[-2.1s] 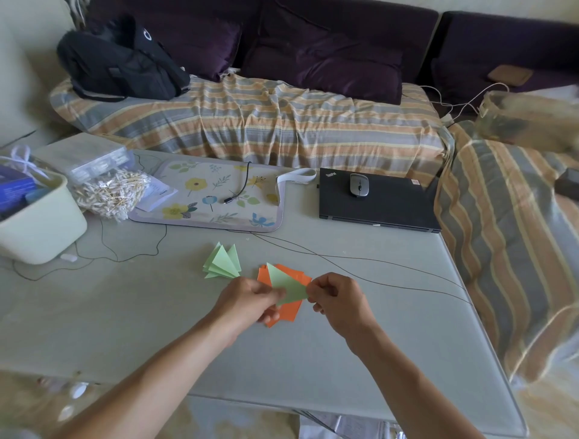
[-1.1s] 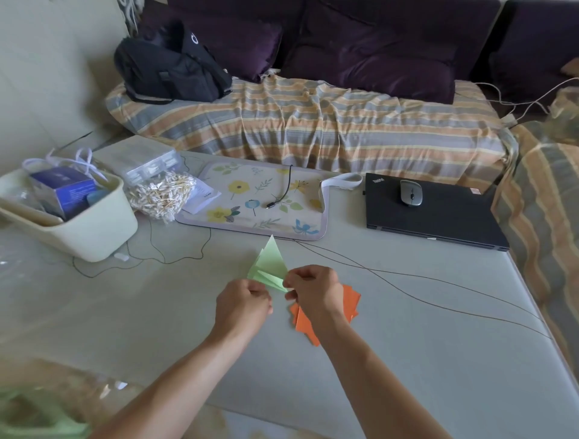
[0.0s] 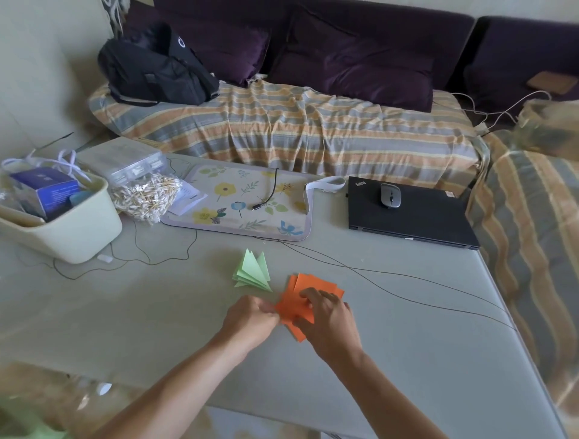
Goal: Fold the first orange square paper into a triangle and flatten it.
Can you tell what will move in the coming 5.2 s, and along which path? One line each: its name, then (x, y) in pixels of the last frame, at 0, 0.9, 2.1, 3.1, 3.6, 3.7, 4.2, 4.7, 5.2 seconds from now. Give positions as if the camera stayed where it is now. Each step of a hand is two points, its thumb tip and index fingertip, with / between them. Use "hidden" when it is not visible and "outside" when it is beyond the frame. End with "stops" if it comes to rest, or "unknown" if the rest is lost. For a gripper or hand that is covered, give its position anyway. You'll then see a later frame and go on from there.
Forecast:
orange square paper: (301, 300) (333, 311) (336, 320) (316, 336) (328, 328) (329, 329) (330, 333) (340, 318) (344, 339)
left hand: (275, 315)/(280, 317) (304, 294)/(309, 294) (312, 302)/(310, 300) (297, 307)/(305, 306) (313, 297)/(318, 299) (312, 304)/(318, 301) (313, 307)/(322, 304) (314, 295)/(320, 289) (326, 301)/(326, 302)
right hand: (292, 317)/(300, 293) (345, 297)/(347, 298) (333, 303)/(329, 292) (320, 326)/(323, 325) (340, 310)/(339, 314) (340, 310)/(339, 314) (340, 311)/(339, 314) (334, 296)/(331, 297) (330, 311)/(327, 323)

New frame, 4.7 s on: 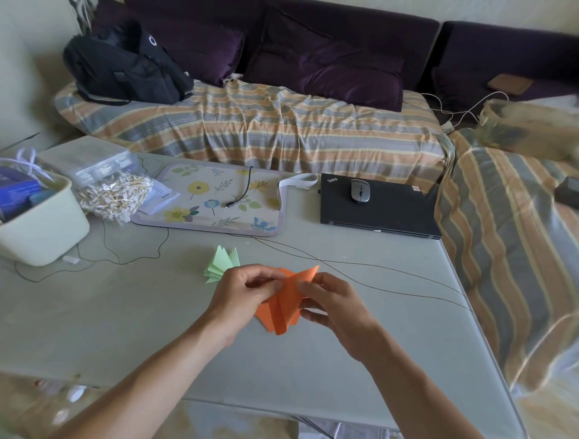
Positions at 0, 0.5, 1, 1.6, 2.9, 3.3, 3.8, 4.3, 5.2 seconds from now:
orange square paper: (289, 299) (294, 317) (287, 321) (287, 323) (287, 325) (299, 308) (300, 302) (300, 301) (288, 320)
left hand: (280, 285)/(285, 279) (292, 291)/(292, 291) (291, 285)/(292, 280) (289, 282)/(293, 270) (287, 272)/(281, 284) (284, 282)/(286, 288) (286, 286)/(292, 282) (287, 285)/(291, 280) (284, 274)/(283, 280)
right hand: (299, 285)/(297, 286) (294, 299)/(294, 312) (283, 302)/(296, 316) (279, 305)/(290, 315) (276, 312)/(297, 322) (292, 291)/(305, 307) (294, 284)/(292, 296) (296, 282)/(294, 295) (280, 301)/(291, 315)

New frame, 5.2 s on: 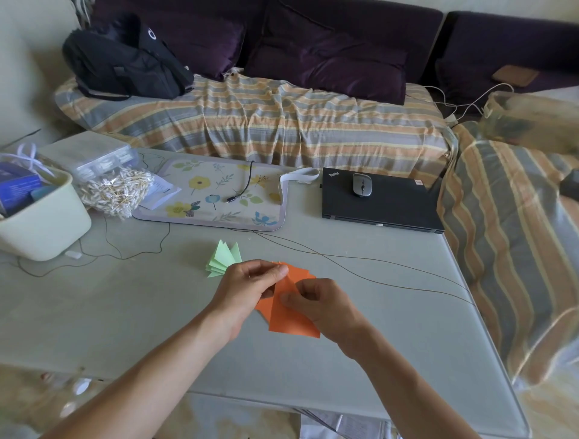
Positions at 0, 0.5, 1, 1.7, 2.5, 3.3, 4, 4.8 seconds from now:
orange square paper: (289, 313) (290, 314) (303, 298) (306, 306) (301, 302) (297, 295) (290, 287) (285, 280)
left hand: (285, 267)/(284, 273) (285, 267)/(285, 274) (292, 284)/(294, 280) (296, 297)/(296, 296) (292, 291)/(293, 292) (288, 284)/(288, 286) (277, 275)/(278, 273) (273, 270)/(274, 272)
right hand: (282, 295)/(292, 309) (282, 296)/(292, 311) (300, 279)/(306, 297) (307, 271)/(303, 282) (309, 273)/(305, 281) (304, 278)/(303, 287) (302, 282)/(303, 295) (306, 285)/(303, 292)

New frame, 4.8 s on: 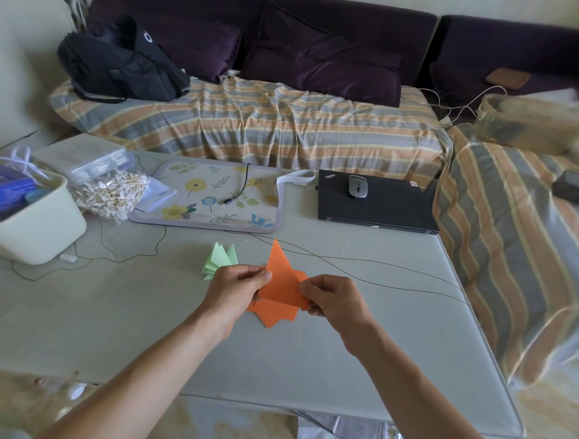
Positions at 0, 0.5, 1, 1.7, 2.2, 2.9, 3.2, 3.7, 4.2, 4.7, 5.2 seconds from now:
orange square paper: (281, 282) (286, 313) (286, 324) (271, 297) (293, 307) (282, 304) (287, 303) (295, 293) (294, 294) (296, 299) (295, 310)
left hand: (269, 272)/(270, 274) (285, 283)/(286, 286) (283, 280)/(284, 284) (253, 258)/(257, 263) (279, 295)/(278, 290) (274, 280)/(274, 281) (271, 279)/(270, 280) (274, 285)/(275, 280) (264, 279)/(273, 271) (279, 274)/(279, 278) (284, 285)/(284, 285)
right hand: (302, 287)/(299, 294) (292, 292)/(292, 301) (290, 293)/(290, 299) (294, 294)/(294, 306) (304, 287)/(307, 286) (292, 304)/(293, 306) (296, 300)/(296, 299) (304, 289)/(302, 283) (308, 287)/(292, 280) (309, 289)/(292, 285) (297, 286)/(293, 294)

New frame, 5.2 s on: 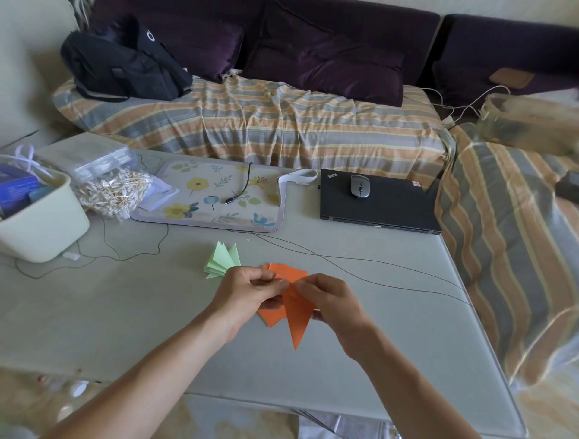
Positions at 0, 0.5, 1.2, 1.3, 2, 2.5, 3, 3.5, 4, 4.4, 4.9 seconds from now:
orange square paper: (298, 309) (300, 321) (295, 305) (295, 292) (287, 305) (296, 314) (297, 315) (292, 315) (288, 303) stops
left hand: (287, 284)/(287, 284) (287, 285)/(291, 288) (299, 297)/(298, 307) (301, 309)/(299, 319) (280, 279)/(282, 283) (281, 282)/(274, 283) (287, 285)/(287, 284) (280, 278)/(285, 282) (274, 272)/(276, 274) (277, 294)/(272, 280) (290, 303)/(289, 294)

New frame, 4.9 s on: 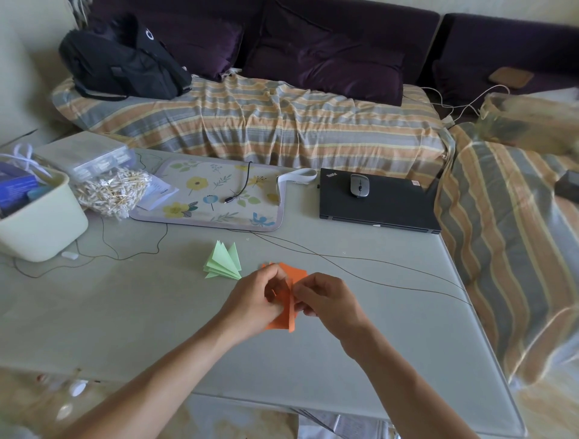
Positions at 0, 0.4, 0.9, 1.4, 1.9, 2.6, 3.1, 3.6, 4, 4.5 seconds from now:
orange square paper: (289, 304) (289, 311) (289, 313) (288, 329) (296, 335) (296, 324) (299, 324) (302, 326) (295, 318) (301, 330)
left hand: (289, 302)/(288, 294) (283, 302)/(288, 297) (290, 306)/(281, 297) (284, 297)/(288, 299) (281, 300)/(286, 309) (273, 293)/(281, 303) (281, 288)/(284, 301) (289, 296)/(287, 301) (281, 289)/(280, 293) (283, 299)/(286, 304)
right hand: (297, 289)/(296, 298) (293, 291)/(290, 298) (294, 296)/(284, 299) (296, 298)/(297, 299) (298, 300)/(286, 299) (293, 295)/(280, 294) (299, 297)/(292, 289) (296, 292)/(296, 289) (296, 293)/(295, 299) (296, 300)/(295, 306)

